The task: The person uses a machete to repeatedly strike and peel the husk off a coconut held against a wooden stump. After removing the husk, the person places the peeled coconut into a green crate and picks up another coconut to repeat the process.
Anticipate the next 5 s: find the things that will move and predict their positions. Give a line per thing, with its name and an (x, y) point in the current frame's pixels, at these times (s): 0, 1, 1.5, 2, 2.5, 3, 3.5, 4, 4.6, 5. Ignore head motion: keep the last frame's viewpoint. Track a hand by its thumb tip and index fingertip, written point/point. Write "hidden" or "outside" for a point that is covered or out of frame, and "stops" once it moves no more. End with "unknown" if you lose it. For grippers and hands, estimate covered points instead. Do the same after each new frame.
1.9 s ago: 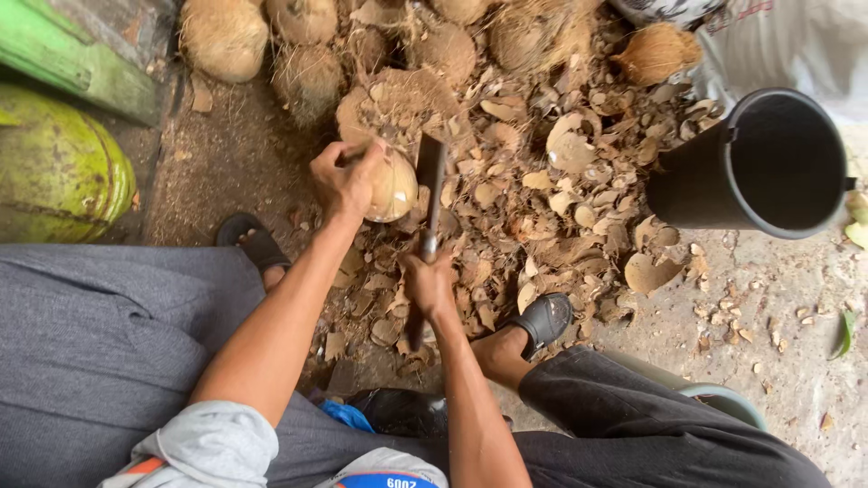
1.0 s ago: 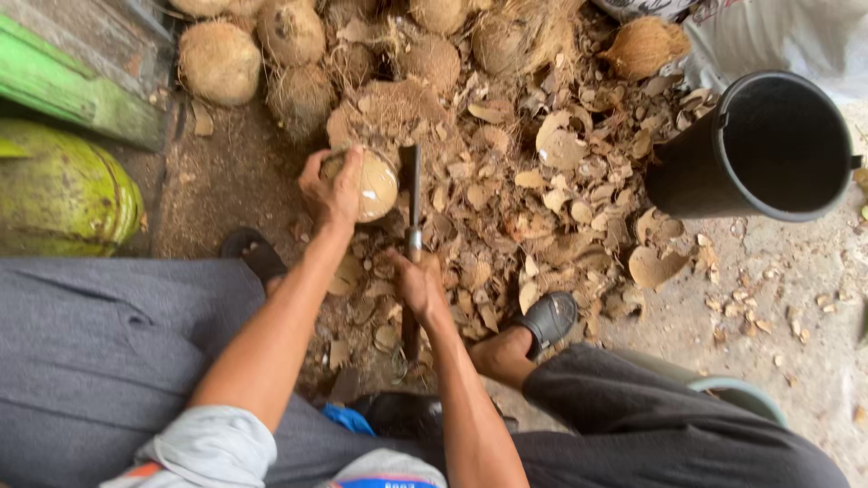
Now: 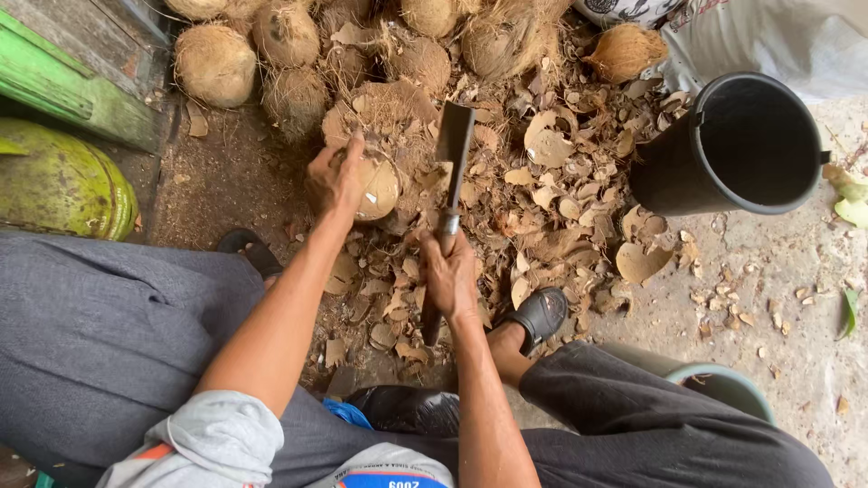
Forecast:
machete with wooden handle: (449, 220) (423, 225) (418, 231) (413, 238) (410, 244) (419, 232) (422, 227) (420, 238) (435, 228) (437, 224)
right hand: (426, 241)/(427, 251) (403, 237)/(402, 250) (403, 249)/(405, 264) (399, 260)/(396, 266) (396, 258)/(400, 269) (402, 247)/(406, 264) (398, 245)/(398, 254) (406, 250)/(404, 258) stops

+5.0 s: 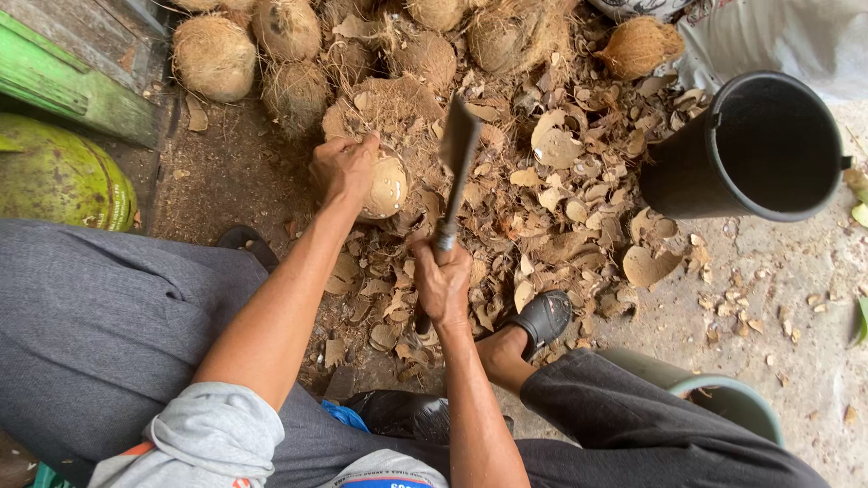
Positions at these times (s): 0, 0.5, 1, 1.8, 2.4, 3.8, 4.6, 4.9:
machete with wooden handle: (448, 224) (423, 238) (467, 216) (425, 245) (438, 228) (421, 234) (435, 238) (432, 236)
dehusked tan coconut with white nicks: (372, 184) (372, 187) (379, 185) (377, 190) (368, 179) (364, 188) (354, 171) (362, 183)
left hand: (373, 140)/(368, 160) (372, 147)/(370, 158) (376, 140)/(367, 150) (381, 147)/(358, 163) (357, 144)/(357, 149) (371, 141)/(365, 152) (386, 178)/(358, 125) (379, 160)/(359, 145)
right hand: (419, 246)/(418, 261) (404, 262)/(402, 272) (430, 232)/(431, 256) (403, 267)/(407, 275) (419, 242)/(425, 247) (407, 245)/(421, 255) (409, 248)/(414, 259) (406, 250)/(413, 261)

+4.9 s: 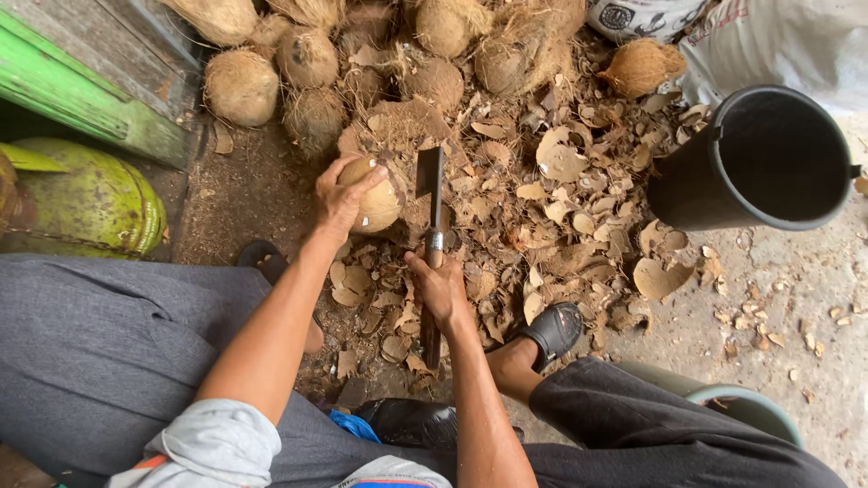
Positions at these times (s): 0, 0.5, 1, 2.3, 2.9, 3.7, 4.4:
machete with wooden handle: (435, 244) (433, 244) (429, 245) (442, 236) (433, 244) (426, 253) (453, 227)
dehusked tan coconut with white nicks: (369, 194) (376, 188) (378, 196) (372, 196) (386, 198) (368, 194) (379, 195)
left hand: (384, 172)/(366, 159) (379, 154)/(374, 153) (373, 156)/(375, 165) (355, 161)/(366, 183) (385, 163)/(382, 172) (391, 169)/(363, 151) (382, 157)/(377, 157)
right hand: (411, 257)/(417, 268) (415, 256)/(421, 274) (414, 247)/(411, 266) (421, 250)/(423, 273) (419, 251)/(415, 272) (401, 268)/(405, 284) (425, 239)/(422, 256)

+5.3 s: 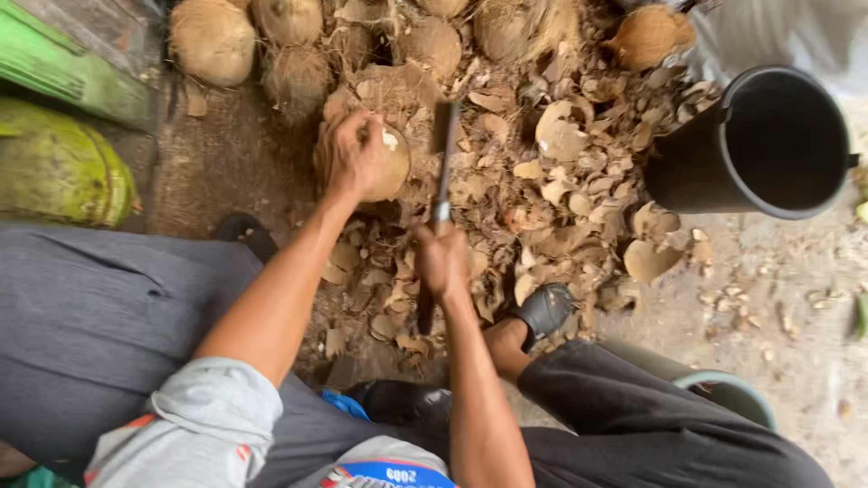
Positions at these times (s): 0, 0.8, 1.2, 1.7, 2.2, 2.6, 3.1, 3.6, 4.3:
machete with wooden handle: (442, 210) (434, 228) (442, 245) (441, 233) (427, 232) (466, 235) (469, 232) (451, 234) (458, 239)
dehusked tan coconut with white nicks: (372, 161) (382, 172) (385, 181) (388, 179) (384, 180) (393, 181) (382, 185) (393, 182) (397, 182)
left hand: (374, 137)/(372, 141) (384, 135)/(375, 138) (393, 143)/(378, 145) (394, 138)/(391, 148) (392, 141)/(385, 165) (403, 148)/(393, 143) (406, 159)/(393, 149) (384, 139)/(389, 160) (399, 145)/(397, 166)
right hand: (417, 243)/(421, 260) (415, 245)/(424, 256) (424, 255)/(424, 260) (418, 244)/(430, 267) (408, 240)/(421, 266) (432, 251)/(446, 262) (445, 240)/(456, 268) (435, 251)/(439, 270) (428, 256)/(442, 272)

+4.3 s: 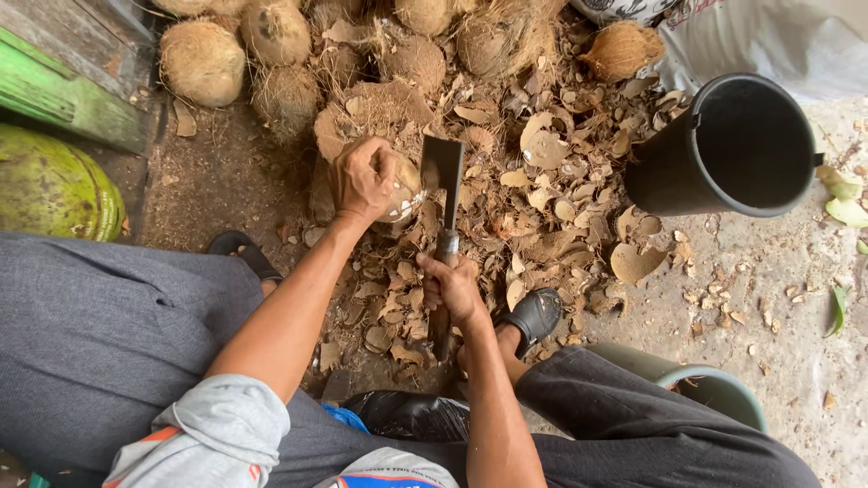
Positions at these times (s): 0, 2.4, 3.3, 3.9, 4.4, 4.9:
machete with wooden handle: (448, 240) hidden (420, 241) (410, 241) (448, 246) (447, 248)
dehusked tan coconut with white nicks: (385, 186) outside (303, 200) (342, 233) (346, 195) (364, 188)
left hand: (386, 148)/(385, 169) outside (318, 200)/(271, 149) (350, 249)/(320, 198) (372, 222)/(331, 148) (387, 171)/(361, 140)
right hand: (419, 258)/(433, 273) (168, 428)/(178, 417) (404, 253)/(411, 268) (395, 253)/(400, 258) (431, 253)/(434, 266) (432, 258)/(438, 264)

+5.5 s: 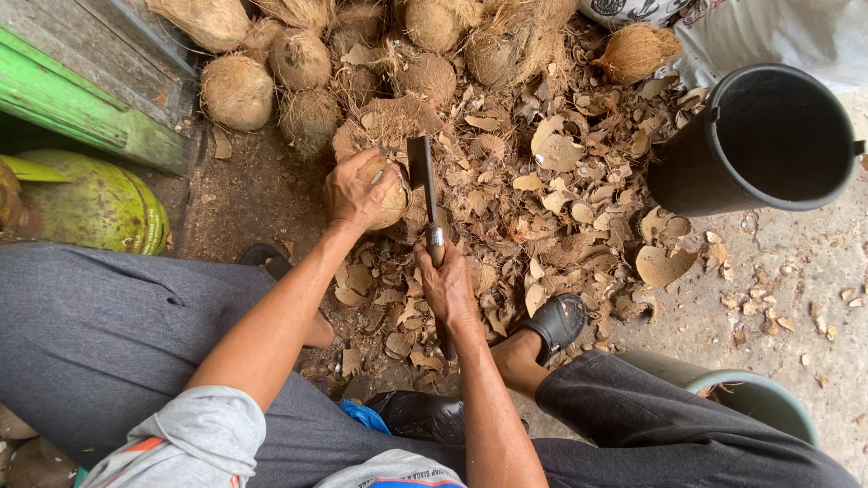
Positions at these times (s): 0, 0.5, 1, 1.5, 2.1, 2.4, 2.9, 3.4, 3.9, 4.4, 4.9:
machete with wooden handle: (435, 239) (425, 232) (425, 237) (461, 207) (432, 236) (442, 236) (399, 263) (501, 240) (465, 246) (482, 218) (482, 218)
dehusked tan coconut with white nicks: (370, 192) (370, 192) (371, 191) (371, 185) (354, 188) (339, 189) (307, 164) (343, 175) (374, 194) (397, 211) (402, 220)
broken white coconut piece: hidden hidden hidden hidden (401, 188) (401, 188) (401, 188) (507, 168) (519, 166) stops
left hand: (392, 165)/(375, 152) (377, 155)/(377, 155) (377, 154)/(378, 159) (373, 151)/(372, 151) (372, 157)/(351, 154) (329, 174)/(335, 162) (240, 147)/(296, 127) (289, 147)/(333, 135) (358, 169)/(373, 158) (410, 197)/(411, 170) (412, 233)/(419, 179)
right hand: (421, 246)/(424, 252) (413, 241)/(412, 250) (410, 246)/(409, 262) (427, 232)/(426, 247) (411, 247)/(418, 265) (422, 242)/(425, 259) (391, 278)/(403, 291) (480, 246)/(478, 261) (439, 235)/(461, 223) (423, 229)/(447, 207) (405, 252)/(437, 209)

